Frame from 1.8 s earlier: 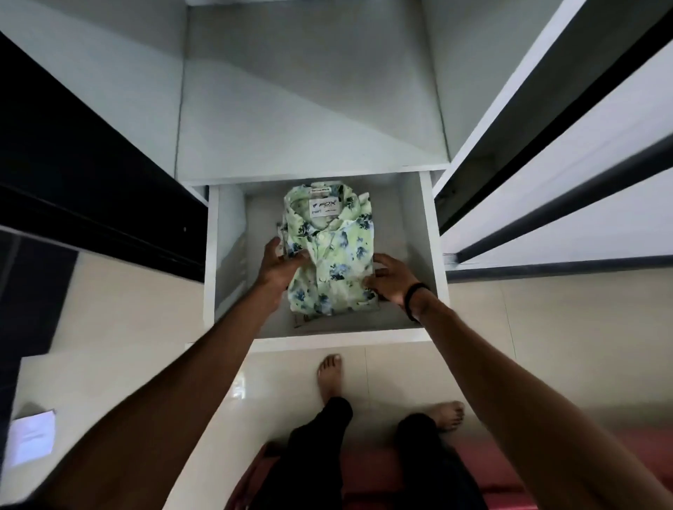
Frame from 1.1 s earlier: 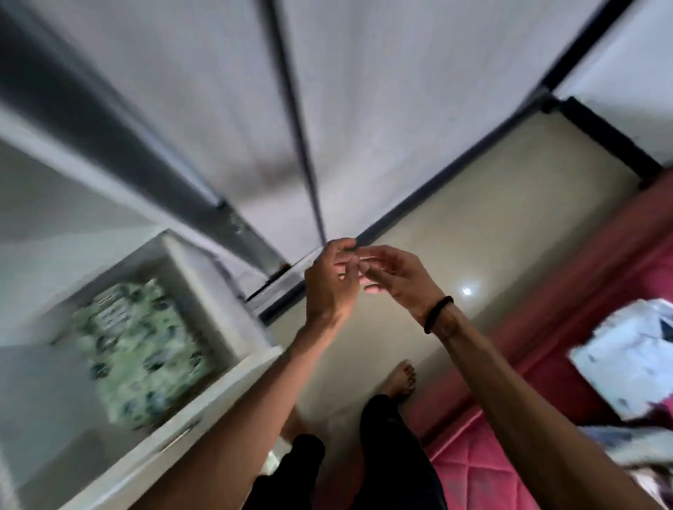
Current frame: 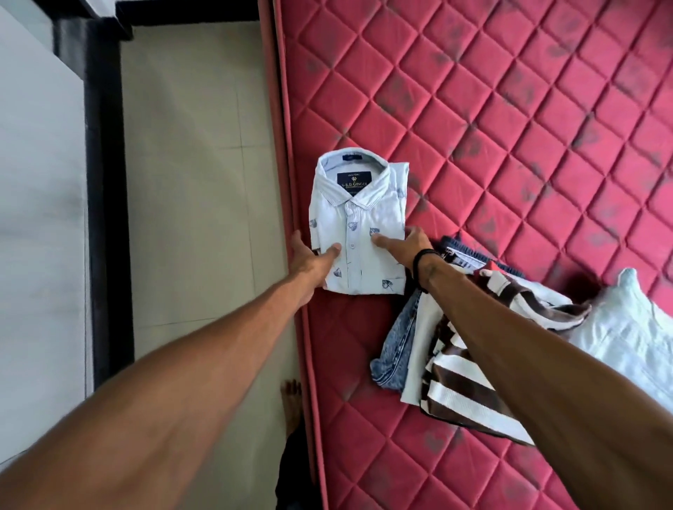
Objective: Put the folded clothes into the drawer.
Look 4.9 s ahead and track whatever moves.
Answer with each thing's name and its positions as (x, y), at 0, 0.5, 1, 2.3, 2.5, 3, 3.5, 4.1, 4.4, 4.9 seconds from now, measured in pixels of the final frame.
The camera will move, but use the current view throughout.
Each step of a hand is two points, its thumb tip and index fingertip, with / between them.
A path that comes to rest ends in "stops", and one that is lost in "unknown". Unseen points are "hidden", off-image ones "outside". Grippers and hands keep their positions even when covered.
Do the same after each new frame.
light blue collared shirt: (357, 226) (243, 292) hidden outside outside outside outside hidden hidden hidden
left hand: (340, 245)/(309, 235) (212, 317)/(218, 321) outside unknown
right hand: (371, 235)/(400, 234) (274, 280)/(278, 269) outside outside outside outside outside outside outside outside

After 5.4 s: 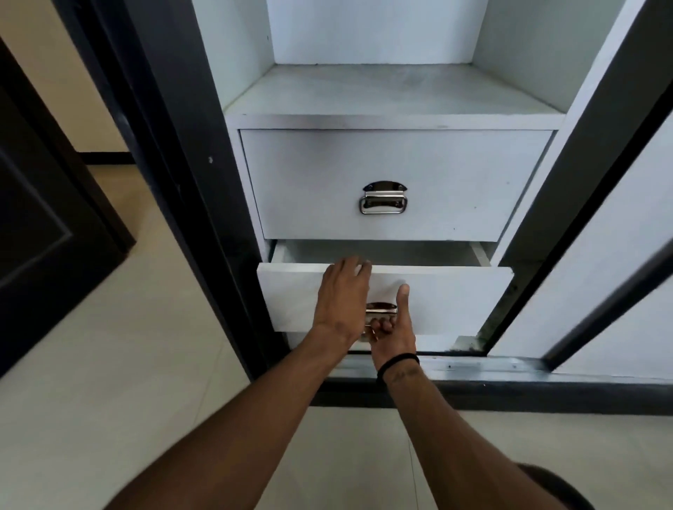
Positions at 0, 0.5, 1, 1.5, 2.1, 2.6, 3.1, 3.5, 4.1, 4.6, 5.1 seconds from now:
white drawer with metal handle: (383, 294) (392, 445) (399, 431) stops
blue acid-wash denim shorts: hidden hidden hidden hidden hidden hidden hidden hidden hidden outside (441, 319)
left hand: (359, 294)/(364, 259) (386, 454)/(387, 419) outside unknown
right hand: (401, 286)/(380, 308) (432, 451)/(410, 470) outside unknown

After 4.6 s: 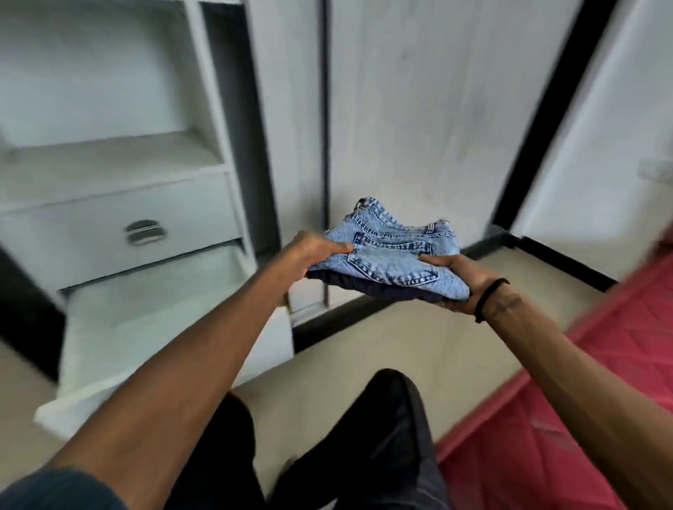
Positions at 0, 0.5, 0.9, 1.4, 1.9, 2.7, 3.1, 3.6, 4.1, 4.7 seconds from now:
brown striped T-shirt stack: outside outside outside outside outside outside outside outside (613, 485) (199, 283)
blue acid-wash denim shorts: (389, 256) (153, 285) (150, 309) (138, 313) stops
left hand: (357, 252)/(334, 259) (131, 299)/(115, 312) (140, 343)/(127, 356) (170, 316)/(153, 305) (420, 335)/(413, 338) outside outside outside (546, 464)/outside (199, 280)/(211, 279)
right hand: (419, 264)/(409, 269) (197, 282)/(196, 287) (192, 311)/(208, 312) (222, 299)/(228, 291) (433, 339)/(432, 336) outside outside outside outside (261, 255)/(251, 259)

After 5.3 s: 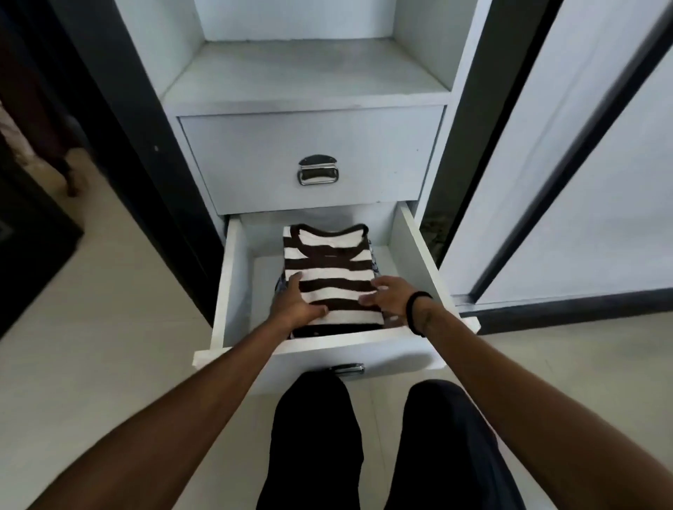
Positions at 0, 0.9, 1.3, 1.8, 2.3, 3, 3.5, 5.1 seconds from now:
white drawer with metal handle: (336, 342) (336, 342) (336, 342) (336, 342) (336, 342) (338, 335) (329, 262) (321, 236)
brown striped T-shirt stack: (331, 279) hidden hidden (353, 314) hidden hidden hidden hidden
white T-shirt with R print: hidden hidden outside (552, 371) (336, 292) (332, 280) (332, 280) hidden
left hand: (331, 311)/(301, 279) outside outside (507, 344)/(475, 326) (313, 292)/(285, 284) (339, 341)/(335, 330) (323, 247)/(312, 257) (318, 287)/(312, 258)

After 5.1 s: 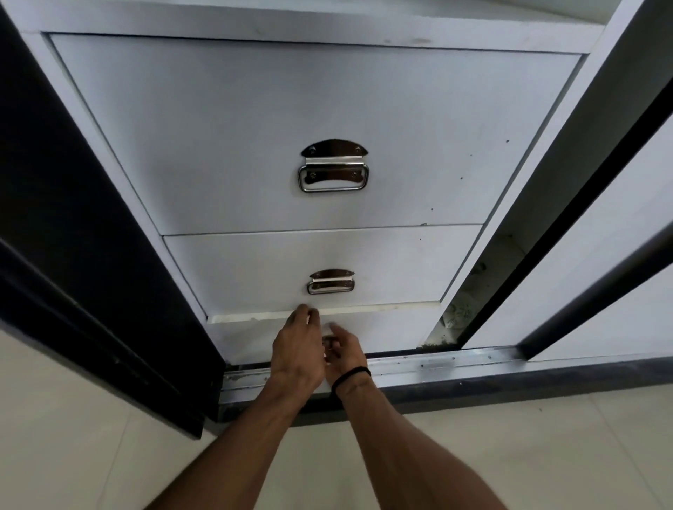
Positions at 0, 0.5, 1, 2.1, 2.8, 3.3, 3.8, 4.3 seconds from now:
shallow white drawer with metal handle: (326, 331) (380, 448) outside stops

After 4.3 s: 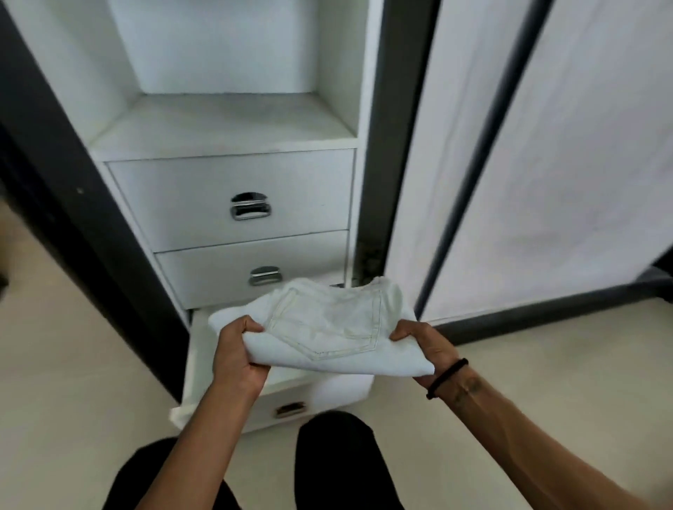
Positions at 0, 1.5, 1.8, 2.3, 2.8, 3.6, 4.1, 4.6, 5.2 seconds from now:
shallow white drawer with metal handle: (279, 389) (279, 389) (279, 389) (279, 389) (279, 389) (279, 389) (279, 389) (254, 356) (259, 339)
pale blue folded jeans: (324, 328) (275, 320) (275, 320) (275, 320) (275, 320) (275, 320) (275, 320) (275, 320) hidden
beige folded trousers: hidden hidden hidden hidden hidden (546, 382) (277, 346) (259, 327) (259, 327)
left hand: (263, 332)/(272, 314) (499, 331)/(501, 327) outside unknown
right hand: (391, 341)/(374, 326) (547, 371)/(548, 370) outside unknown

